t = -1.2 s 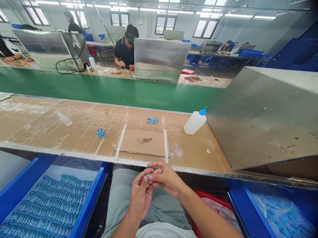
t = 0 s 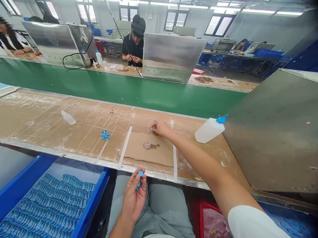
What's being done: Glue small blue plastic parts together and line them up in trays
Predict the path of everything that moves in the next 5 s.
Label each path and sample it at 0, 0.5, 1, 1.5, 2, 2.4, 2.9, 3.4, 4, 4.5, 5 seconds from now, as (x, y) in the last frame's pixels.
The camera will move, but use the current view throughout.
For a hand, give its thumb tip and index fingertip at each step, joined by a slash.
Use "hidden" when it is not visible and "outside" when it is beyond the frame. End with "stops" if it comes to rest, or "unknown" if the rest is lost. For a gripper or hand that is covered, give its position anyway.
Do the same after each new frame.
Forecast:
round blue plastic base: (141, 173) (142, 174) (141, 170) (141, 169) (141, 163) (145, 166) (145, 169) (145, 172) (145, 179) (143, 185) (122, 168)
small blue plastic figure: (152, 129) (152, 130) (156, 133) (150, 141) (152, 141) (152, 163) (150, 166) (149, 169) (150, 173) (146, 178) (124, 164)
left hand: (140, 177)/(138, 169) (141, 177)/(139, 169) (140, 174)/(139, 167) (139, 172)/(138, 165) (140, 166)/(139, 161) (144, 169)/(143, 164) (144, 172)/(143, 166) (145, 176)/(143, 170) (146, 183)/(141, 177) (143, 186)/(138, 184) (116, 173)/(117, 170)
right hand: (153, 131)/(152, 129) (152, 131)/(151, 129) (156, 134)/(155, 132) (151, 142)/(149, 140) (152, 141)/(153, 138) (151, 168)/(152, 161) (150, 172)/(151, 166) (149, 174)/(149, 171) (148, 180)/(149, 172) (142, 188)/(141, 169) (119, 166)/(120, 161)

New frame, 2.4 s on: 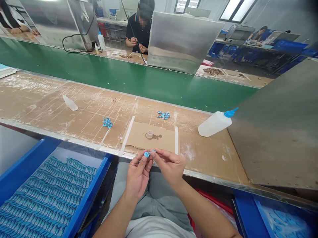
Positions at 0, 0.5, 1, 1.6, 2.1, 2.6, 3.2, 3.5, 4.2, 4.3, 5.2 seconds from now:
round blue plastic base: (147, 155) (146, 157) (146, 159) (146, 166) (144, 172) (124, 155) (118, 134) (116, 126) stops
round blue plastic base: hidden hidden hidden hidden hidden hidden (99, 170) (101, 169) (115, 169) (115, 169) (128, 161)
round blue plastic base: hidden hidden hidden hidden hidden hidden (99, 174) (101, 173) (115, 174) (116, 174) hidden
round blue plastic base: hidden hidden hidden hidden hidden hidden (98, 179) (99, 178) (114, 178) (114, 178) (126, 175)
small blue plastic figure: (153, 152) (151, 154) (150, 158) (151, 161) (147, 165) (126, 151) (119, 132) (116, 125) stops
left hand: (145, 157)/(145, 152) (146, 159)/(145, 154) (147, 163)/(145, 157) (148, 170)/(143, 164) (144, 172)/(140, 170) (118, 159)/(119, 156) (94, 165)/(102, 155) (94, 164)/(103, 153) (115, 163)/(119, 155) (116, 163)/(120, 155) (128, 163)/(127, 156)
right hand: (153, 156)/(154, 150) (151, 160)/(153, 154) (151, 161)/(152, 158) (150, 167)/(151, 159) (143, 173)/(143, 156) (121, 152)/(123, 147) (115, 127)/(117, 123) (110, 148)/(110, 142) (119, 169)/(119, 164) (119, 168)/(121, 162) (158, 125)/(158, 123)

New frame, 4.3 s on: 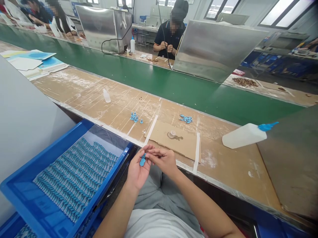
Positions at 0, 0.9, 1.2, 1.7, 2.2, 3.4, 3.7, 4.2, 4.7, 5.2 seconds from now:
round blue plastic base: (143, 156) (154, 152) (155, 153) (157, 152) (160, 153) (159, 153) (159, 151) (164, 147) (167, 151) (167, 153)
round blue plastic base: (142, 164) (151, 165) (151, 165) (151, 163) (154, 164) (153, 165) hidden hidden hidden hidden
small blue plastic figure: hidden hidden hidden (182, 121) hidden (177, 131) (176, 131) (180, 138) (173, 150) (172, 151)
left hand: (145, 151)/(147, 145) (153, 154)/(152, 149) (154, 156)/(153, 150) (155, 155)/(154, 148) (158, 157)/(157, 150) (157, 156)/(156, 149) (157, 155)/(156, 149) (162, 149)/(162, 145) (165, 152)/(166, 149) (166, 154)/(165, 150)
right hand: (148, 156)/(148, 152) (184, 126)/(183, 124) (183, 119)/(183, 118) (182, 123)/(180, 121) unknown

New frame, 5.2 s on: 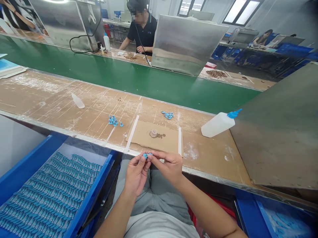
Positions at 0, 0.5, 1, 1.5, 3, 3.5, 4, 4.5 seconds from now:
round blue plastic base: (145, 156) (145, 159) (146, 162) (141, 166) (126, 126) stops
round blue plastic base: hidden hidden hidden hidden (119, 159) (123, 160) (127, 162) (141, 157)
round blue plastic base: hidden hidden hidden hidden (117, 168) (121, 168) (125, 171) hidden
small blue plastic figure: (149, 154) (149, 157) (150, 156) (145, 159) (126, 124) stops
left hand: (145, 157)/(145, 152) (145, 161)/(144, 156) (146, 164)/(143, 159) (141, 166)/(138, 164) (112, 154)/(121, 145) (120, 159)/(126, 147) (126, 166)/(129, 151) (140, 159)/(140, 153)
right hand: (151, 158)/(151, 152) (150, 160)/(150, 156) (149, 161)/(150, 154) (140, 162)/(140, 153) (122, 163)/(119, 157) (124, 171)/(123, 164) (128, 168)/(130, 161) (143, 158)/(148, 157)

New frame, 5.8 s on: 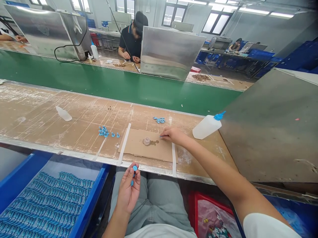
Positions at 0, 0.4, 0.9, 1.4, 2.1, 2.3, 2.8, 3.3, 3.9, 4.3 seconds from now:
round blue plastic base: (135, 168) (135, 168) (135, 168) (136, 168) (137, 169) (136, 169) (137, 162) (142, 165) (141, 167) (140, 173)
small blue plastic figure: (161, 137) (161, 137) (161, 136) (159, 137) (151, 138) (148, 139) (153, 137) (146, 163) (144, 166) (145, 170)
left hand: (133, 171)/(133, 164) (133, 171)/(133, 164) (133, 171)/(133, 164) (134, 172)/(134, 165) (135, 173)/(134, 165) (135, 173)/(134, 165) (136, 165)/(136, 159) (141, 167)/(141, 162) (140, 169)/(140, 164) (140, 175)/(138, 169)
right hand: (162, 138)/(160, 138) (161, 137)/(160, 139) (163, 138)/(161, 138) (161, 138)/(158, 138) (154, 138)/(151, 136) (150, 140)/(147, 138) (153, 139)/(154, 135) (148, 166)/(148, 161) (146, 170)/(146, 164) (145, 173)/(146, 169)

